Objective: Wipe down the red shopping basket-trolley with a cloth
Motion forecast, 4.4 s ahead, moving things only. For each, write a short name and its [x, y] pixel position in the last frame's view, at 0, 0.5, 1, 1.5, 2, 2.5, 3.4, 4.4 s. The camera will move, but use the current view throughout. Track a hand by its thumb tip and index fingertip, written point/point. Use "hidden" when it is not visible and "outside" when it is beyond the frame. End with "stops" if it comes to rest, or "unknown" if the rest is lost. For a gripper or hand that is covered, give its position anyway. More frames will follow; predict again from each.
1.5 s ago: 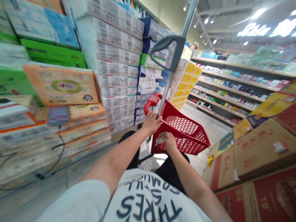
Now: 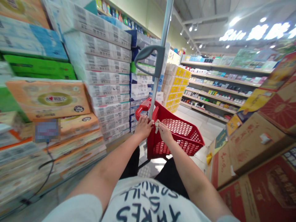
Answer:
red shopping basket-trolley: [171, 131] [171, 131] [171, 130] [170, 129] [168, 129] [166, 128] [166, 129] [164, 128]
small grayish-white cloth: [157, 126] [160, 128] [162, 126] [161, 126] [160, 127] [159, 131] [157, 137] [157, 124]
left hand: [152, 126]/[154, 121] [154, 127]/[154, 122] [153, 131]/[160, 126] [157, 129]/[158, 124] [154, 127]/[156, 122] [152, 127]/[154, 122] [151, 128]/[155, 122] [146, 124]/[151, 120]
right hand: [159, 127]/[155, 123] [163, 127]/[160, 126] [163, 126]/[160, 128] [163, 127]/[161, 124] [162, 128]/[159, 124] [163, 135]/[157, 131] [158, 144]/[153, 138] [158, 129]/[157, 123]

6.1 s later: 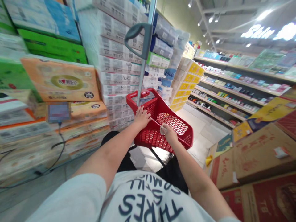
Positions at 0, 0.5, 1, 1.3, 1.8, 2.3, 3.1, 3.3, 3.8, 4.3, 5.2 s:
small grayish-white cloth: [163, 129] [160, 128] [155, 126] [152, 128] [150, 134] [148, 134] [145, 135] [147, 139] [143, 139] [144, 138] [146, 145]
left hand: [151, 118]/[149, 116] [147, 119]/[145, 116] [144, 118]/[142, 115] [145, 118]/[144, 116] stops
right hand: [163, 129]/[162, 125] [162, 135]/[157, 129] [157, 132]/[152, 127] [155, 137]/[150, 132] [150, 139]/[147, 137] [149, 141]/[147, 141] [148, 140]/[145, 139] [147, 142]/[145, 142] [144, 143]/[143, 144] [146, 141]/[144, 141] [149, 148]/[145, 145]

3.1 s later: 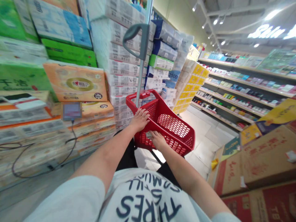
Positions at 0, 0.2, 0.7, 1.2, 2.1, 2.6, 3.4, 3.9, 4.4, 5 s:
red shopping basket-trolley: [160, 124] [161, 125] [161, 125] [162, 124] [161, 124] [158, 121] [155, 121] [160, 123] stops
small grayish-white cloth: [149, 134] [151, 139] [147, 138] [149, 138] [151, 145] [150, 158] [145, 160] [152, 135] [151, 136] [149, 135]
left hand: [149, 120]/[150, 116] [150, 120]/[150, 117] [150, 120]/[150, 117] [150, 120]/[150, 117] [151, 120]/[150, 117] [148, 113]/[148, 110] [145, 114]/[145, 110] [151, 119]/[150, 116] stops
right hand: [152, 140]/[150, 138] [152, 142]/[149, 142] [149, 142]/[147, 143] [151, 141]/[149, 140] [153, 148]/[150, 144] [150, 157]/[149, 157] [147, 164]/[144, 160] [154, 142]/[151, 141] [154, 142]/[150, 141] [149, 139]/[148, 138]

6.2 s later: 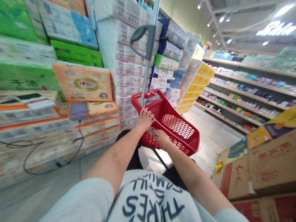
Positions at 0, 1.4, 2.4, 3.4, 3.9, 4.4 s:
small grayish-white cloth: [152, 131] [152, 133] [153, 136] [160, 129] [167, 129] [162, 129]
left hand: [155, 120]/[154, 117] [155, 120]/[154, 117] [154, 122]/[156, 116] [158, 119]/[158, 116] [161, 124]/[163, 118] [159, 124]/[162, 117]
right hand: [155, 138]/[153, 137] [154, 140]/[151, 138] [157, 141]/[153, 139] [164, 137]/[160, 133] [167, 132]/[165, 128] [164, 134]/[163, 132]

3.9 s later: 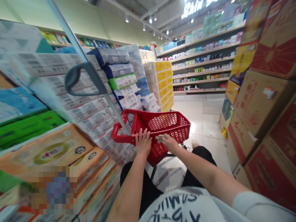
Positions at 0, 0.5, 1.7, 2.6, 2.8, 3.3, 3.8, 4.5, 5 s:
left hand: [150, 138]/[149, 131] [150, 140]/[148, 131] [158, 140]/[155, 134] [157, 141]/[155, 135] [157, 142]/[154, 135] [158, 143]/[157, 132] stops
right hand: [162, 140]/[158, 138] [160, 144]/[158, 143] [165, 139]/[161, 136] [162, 138]/[160, 134] [164, 140]/[160, 138] [165, 143]/[161, 143] [168, 142]/[164, 141] [168, 143]/[164, 142] [165, 142]/[161, 141]

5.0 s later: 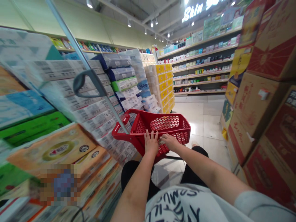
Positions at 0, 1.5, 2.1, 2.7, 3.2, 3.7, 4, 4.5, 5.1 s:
small grayish-white cloth: [161, 141] [169, 144] [169, 142] [164, 141] [170, 142] [169, 142] [168, 142] [170, 142] [174, 145]
right hand: [164, 141]/[161, 140] [169, 146]/[167, 147] [170, 145]/[169, 146] [168, 144]/[167, 143] [170, 145]/[169, 145] [172, 147]/[168, 145] [172, 148]/[168, 145] [173, 146]/[170, 145] [176, 148]/[173, 148]

